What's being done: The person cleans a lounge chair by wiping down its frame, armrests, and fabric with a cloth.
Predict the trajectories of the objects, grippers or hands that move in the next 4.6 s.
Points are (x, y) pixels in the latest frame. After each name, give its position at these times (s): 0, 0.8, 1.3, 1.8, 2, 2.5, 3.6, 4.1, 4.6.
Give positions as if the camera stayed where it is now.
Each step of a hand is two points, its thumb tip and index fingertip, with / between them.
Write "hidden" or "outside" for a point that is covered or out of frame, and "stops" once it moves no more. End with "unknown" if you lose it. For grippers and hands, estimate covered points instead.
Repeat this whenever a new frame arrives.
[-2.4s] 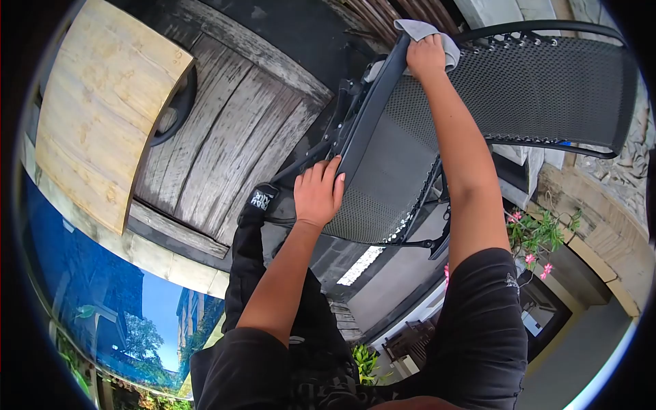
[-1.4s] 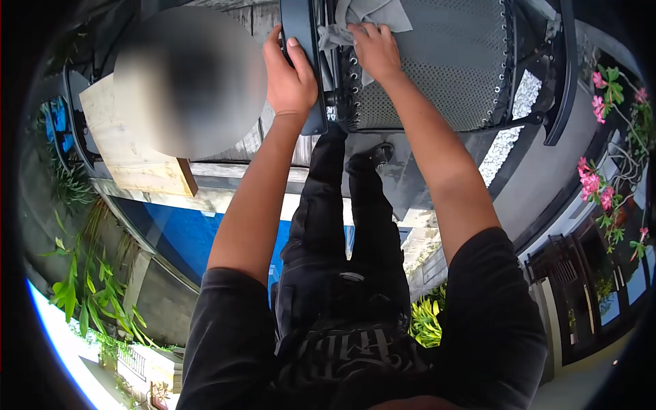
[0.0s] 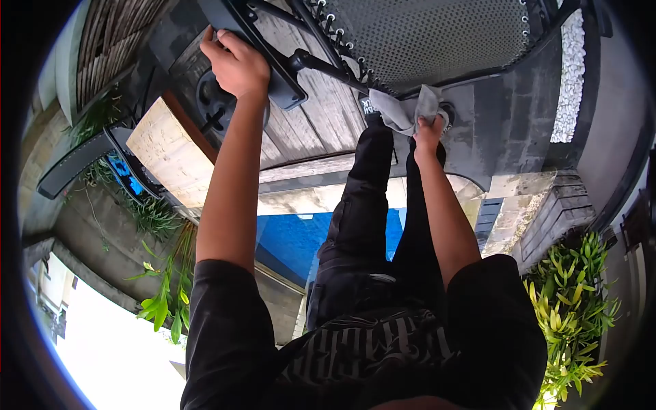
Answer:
light grey cleaning cloth: (408, 109) hidden hidden hidden hidden hidden (182, 53) (222, 56) outside
left hand: (222, 31)/(210, 30) (223, 31)/(211, 29) (224, 31)/(212, 30) (222, 32)/(213, 30) (221, 34)/(212, 30) (222, 35)/(210, 31) (179, 72)/(177, 54) (206, 56)/(217, 52) outside
right hand: (415, 115)/(428, 108) (376, 79)/(369, 67) (363, 69)/(359, 62) (342, 58)/(349, 53) (309, 15)/outside outside (171, 64)/(187, 39) (172, 36)/(162, 17) (186, 22)/(190, 3)

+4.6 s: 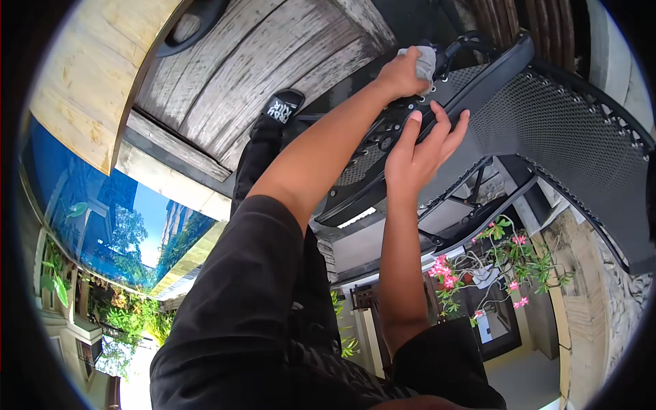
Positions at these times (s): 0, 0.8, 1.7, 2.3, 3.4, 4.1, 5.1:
light grey cleaning cloth: (421, 66) (397, 74) (383, 88) (400, 61) (448, 47) (487, 43) (402, 84)
left hand: (431, 87)/(415, 54) (398, 94)/(398, 74) (374, 94)/(387, 78) (391, 97)/(404, 80) (450, 47)/(451, 35) (481, 43)/(489, 39) (391, 103)/(400, 87)
right hand: (417, 115)/(436, 105) (411, 114)/(418, 111) stops

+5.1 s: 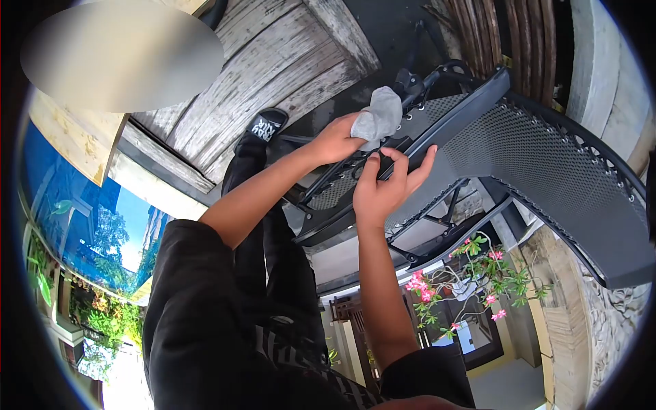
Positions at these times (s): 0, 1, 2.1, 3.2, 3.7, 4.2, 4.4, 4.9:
light grey cleaning cloth: (377, 117) (348, 129) (331, 153) (257, 367) (202, 388) (114, 366) (99, 363) hidden
left hand: (366, 135)/(376, 119) (338, 153)/(342, 142) (334, 174)/(336, 161) (271, 373)/(260, 362) (215, 394)/(198, 383) (117, 373)/(110, 360) (101, 367)/(94, 353) unknown
right hand: (379, 157)/(386, 152) (377, 161)/(383, 155) (378, 162)/(383, 157) (328, 307)/(328, 303) (299, 338)/(300, 328) (125, 375)/(111, 361) (111, 374)/(96, 359) unknown

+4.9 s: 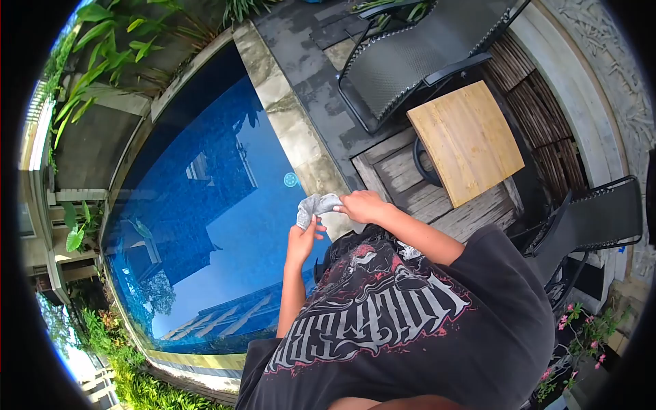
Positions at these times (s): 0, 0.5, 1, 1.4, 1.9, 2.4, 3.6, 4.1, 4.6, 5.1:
light grey cleaning cloth: (317, 208) (326, 98) (294, 20) outside outside outside (353, 18) (376, 5) (345, 21) (366, 11)
left hand: (316, 216)/(320, 219) (310, 84)/(309, 100) (276, 3)/(273, 15) outside outside outside outside outside outside outside
right hand: (336, 211)/(345, 203) (347, 104)/(355, 106) (294, 40)/(299, 31) (294, 3)/(295, 6) outside outside (347, 20)/(353, 16) (372, 7)/(380, 3) (344, 23)/(351, 21) (366, 8)/(371, 5)

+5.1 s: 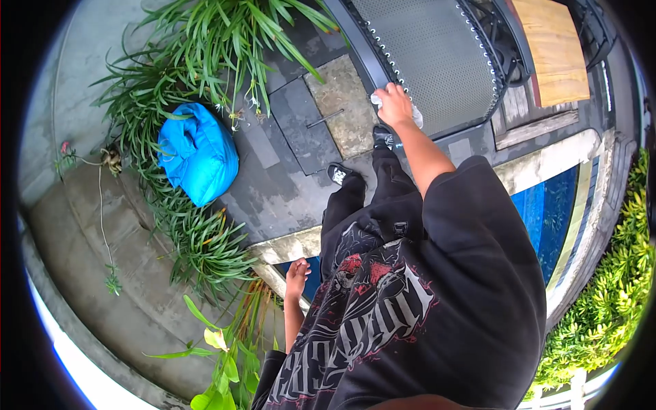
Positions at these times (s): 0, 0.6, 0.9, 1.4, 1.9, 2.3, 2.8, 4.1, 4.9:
light grey cleaning cloth: (396, 108) (394, 193) (262, 215) (249, 238) (258, 239) (284, 227) (377, 189) (372, 44) (353, 14)
left hand: (304, 262)/(304, 260) (262, 212)/(265, 206) (235, 194)/(260, 184) (223, 211)/(236, 213) (234, 227)/(243, 224) (249, 216)/(260, 220) (322, 214)/(330, 204) (280, 41)/(280, 44) outside
right hand: (385, 106)/(377, 94) (395, 191)/(396, 177) (264, 221)/(254, 198) (236, 241)/(239, 218) (252, 223)/(255, 211) (281, 212)/(286, 199) (412, 170)/(402, 158) (393, 33)/(404, 35) (335, 6)/outside

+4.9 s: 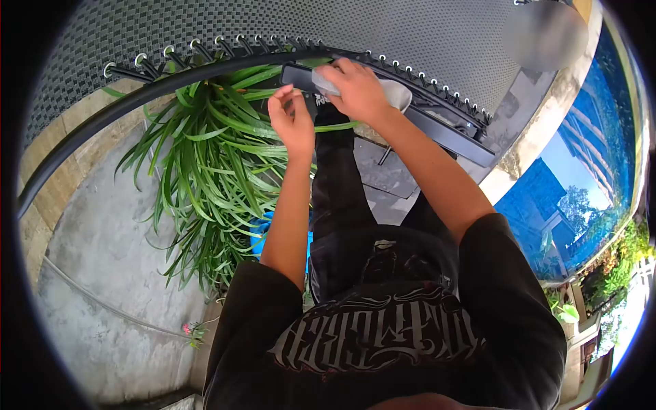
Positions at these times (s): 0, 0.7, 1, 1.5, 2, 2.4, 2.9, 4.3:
light grey cleaning cloth: (364, 89) (380, 54) hidden hidden hidden hidden hidden (474, 118)
left hand: (299, 94)/(292, 89) (319, 60)/(308, 58) (321, 60)/(311, 57) (323, 59)/(320, 57) (324, 59)/(321, 57) (325, 59)/(321, 57) (328, 59)/(319, 56) (322, 62)/(311, 57)
right hand: (331, 93)/(323, 70) (363, 68)/(342, 55) (387, 77)/(370, 71) (441, 95)/(423, 85) (363, 81)/(344, 66) (382, 97)/(370, 84) (436, 107)/(423, 83) (481, 118)/(474, 97)

